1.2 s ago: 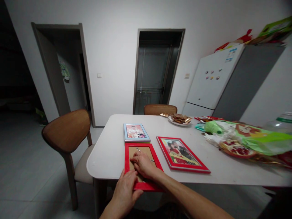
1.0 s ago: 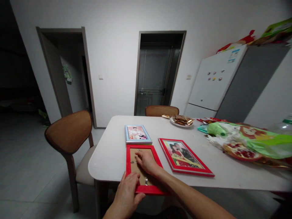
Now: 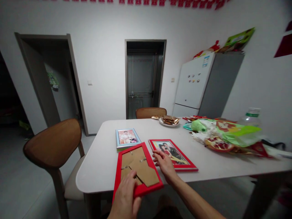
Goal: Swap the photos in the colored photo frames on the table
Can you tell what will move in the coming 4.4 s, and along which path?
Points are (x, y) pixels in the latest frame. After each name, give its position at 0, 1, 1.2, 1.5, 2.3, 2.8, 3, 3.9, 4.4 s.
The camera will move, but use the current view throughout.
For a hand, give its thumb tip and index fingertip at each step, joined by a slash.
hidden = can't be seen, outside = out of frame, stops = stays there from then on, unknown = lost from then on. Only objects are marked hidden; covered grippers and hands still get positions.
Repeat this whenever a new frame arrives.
red photo frame with purple picture: (136, 168) (169, 151) stops
light blue photo frame: (127, 137) (127, 137) (127, 137) (128, 137) (127, 152) (133, 169) stops
brown backing board with stand, larger: hidden hidden hidden hidden (132, 161) (133, 169) stops
left hand: (137, 196)/(140, 182) (164, 162)/(157, 152) (148, 154)/(144, 145) (132, 152)/(132, 146) (132, 171)/(119, 157) (118, 198)/(115, 179) (118, 198)/(116, 181) (124, 200)/(127, 188) (124, 200)/(127, 178)
right hand: (152, 155)/(150, 154) (179, 148)/(176, 144) (173, 147)/(170, 141) (147, 157)/(144, 149) (129, 171)/(128, 153) (124, 199)/(117, 188) (132, 177)/(126, 171) (128, 171)/(126, 171) (123, 168)/(123, 171)

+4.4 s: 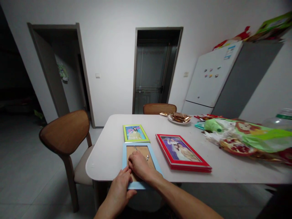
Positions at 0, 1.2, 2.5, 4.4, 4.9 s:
light blue photo frame: (140, 164) (139, 164) (141, 164) (147, 170) (151, 169)
brown backing board with stand, larger: (140, 161) (139, 163) (106, 162) (111, 159) (111, 159)
pink wedding photo with cream paper back: hidden hidden (141, 163) (122, 162) (130, 156)
left hand: (131, 191)/(134, 171) (132, 193)/(135, 179) (97, 163)/(96, 158) (121, 177)/(118, 164) unknown
right hand: (130, 161)/(130, 164) (144, 178)/(140, 177) (153, 161)/(153, 151) (134, 162)/(135, 149) unknown

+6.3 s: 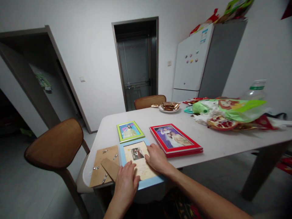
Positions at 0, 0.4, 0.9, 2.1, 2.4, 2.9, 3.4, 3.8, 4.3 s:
brown backing board with stand, larger: (105, 165) (105, 165) (104, 165) (140, 163) (138, 160) (139, 160) (138, 161) (138, 160) (137, 159)
left hand: (136, 177)/(137, 166) (138, 180)/(136, 167) (102, 184)/(100, 173) (136, 179)/(138, 173) (138, 181)/(139, 174) (141, 188)/(140, 180) (141, 188)/(139, 179) (141, 188)/(139, 180) (142, 186)/(139, 184)
right hand: (147, 154)/(147, 150) (143, 157)/(143, 155) (107, 183)/(110, 169) (153, 169)/(146, 165) (152, 170)/(145, 165) (147, 154)/(146, 153) (149, 161)/(144, 158) (147, 185)/(142, 180) (133, 163)/(128, 164)

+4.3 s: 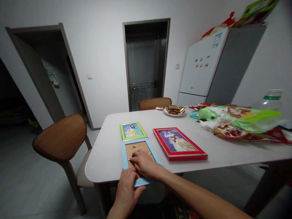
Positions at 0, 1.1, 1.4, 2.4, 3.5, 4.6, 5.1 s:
light blue photo frame: (140, 159) (140, 163) (142, 163) (181, 132) (175, 140) stops
pink wedding photo with cream paper back: hidden hidden hidden (181, 131) (175, 139) stops
lime green photo frame: (133, 131) (133, 131) (133, 131) (133, 131) (134, 136) (127, 150) (135, 157)
brown backing board with stand, smaller: hidden hidden hidden hidden hidden (127, 149) (134, 157)
left hand: (142, 185)/(139, 182) (139, 193)/(139, 186) (142, 194)/(145, 177) (176, 148)/(171, 139) (137, 156)/(134, 145) (124, 162)/(113, 152) (124, 175)/(120, 165)
right hand: (134, 162)/(130, 162) (133, 145)/(136, 144) (136, 142)/(136, 143) (188, 128)/(187, 124) (138, 147)/(136, 144) (137, 162)/(133, 150) (143, 168)/(138, 160)

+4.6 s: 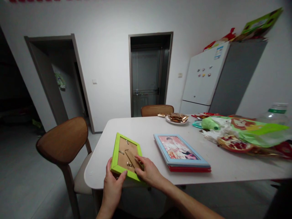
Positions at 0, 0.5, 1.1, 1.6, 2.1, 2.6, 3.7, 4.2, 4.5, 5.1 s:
lime green photo frame: (128, 157) (135, 165) (136, 165) (138, 168) stops
brown backing board with stand, smaller: (128, 156) (135, 165) (136, 164) (137, 167) stops
left hand: (125, 170)/(114, 158) (124, 184)/(120, 173) (129, 191)/(131, 179) (130, 194)/(132, 180) (139, 191)/(143, 178) (138, 192)/(141, 182) (131, 193)/(132, 183) stops
right hand: (137, 170)/(134, 157) (144, 177)/(139, 169) (137, 174)/(135, 175) (142, 163)/(138, 156) (142, 163)/(140, 157) (144, 171)/(138, 165) (147, 163)/(143, 165) (145, 165)/(143, 167) (147, 166)/(142, 166) (147, 160)/(144, 162)

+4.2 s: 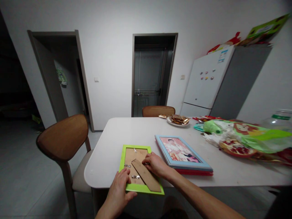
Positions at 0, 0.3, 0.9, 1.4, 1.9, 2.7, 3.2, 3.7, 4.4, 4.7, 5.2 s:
lime green photo frame: (139, 167) (139, 167) (139, 167) (138, 167) (138, 168) (140, 169) (140, 169) (140, 170) (145, 169) (145, 169) (143, 167)
brown backing board with stand, smaller: (139, 167) (139, 166) (139, 166) (137, 165) (137, 166) (138, 167) (138, 167) (139, 169) (139, 158) (111, 161) (110, 169)
left hand: (132, 193)/(133, 181) (132, 193)/(133, 181) (132, 193)/(133, 180) (133, 193)/(133, 185) (134, 194)/(133, 185) (135, 198)/(134, 187) (135, 198)/(134, 187) (135, 198)/(134, 188) (129, 166)/(128, 161) (102, 166)/(100, 163) (101, 171)/(100, 164)
right hand: (146, 164)/(143, 166) (147, 166)/(143, 165) (148, 160)/(145, 162) (132, 165)/(132, 166) (128, 164)/(128, 164) (137, 153)/(138, 153) (137, 154)/(134, 152) (135, 158)/(134, 154) (137, 160)/(136, 154) (146, 163)/(145, 157) (157, 164)/(155, 154)

